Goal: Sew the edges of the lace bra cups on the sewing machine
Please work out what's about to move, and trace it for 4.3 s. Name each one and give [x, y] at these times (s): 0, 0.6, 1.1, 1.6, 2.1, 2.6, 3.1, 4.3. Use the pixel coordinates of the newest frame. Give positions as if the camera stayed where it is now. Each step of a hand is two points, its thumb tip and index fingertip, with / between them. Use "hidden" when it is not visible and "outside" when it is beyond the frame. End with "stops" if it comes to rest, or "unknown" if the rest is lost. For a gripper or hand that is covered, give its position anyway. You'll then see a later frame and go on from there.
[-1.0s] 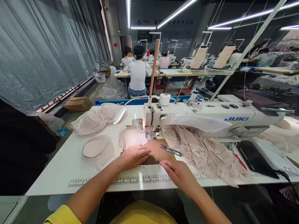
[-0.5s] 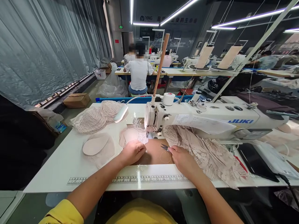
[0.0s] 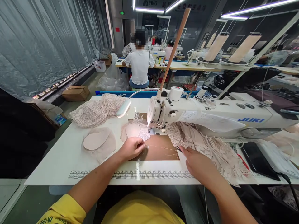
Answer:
metal thread snips: [178, 149] [167, 156] [160, 144] [158, 132] [178, 147] stops
left hand: [144, 145]/[143, 149] [147, 148]/[147, 151] [148, 147]/[148, 150] [144, 125]/[144, 129] [146, 132]/[145, 137] [147, 134]/[146, 137] [148, 135]/[147, 139] [146, 132]/[145, 137]
right hand: [191, 158]/[180, 146] [167, 158]/[165, 148] [161, 146]/[159, 140] [156, 139]/[153, 134] [152, 132]/[150, 132] [153, 131]/[150, 132] [149, 133]/[148, 135] [153, 134]/[153, 136]

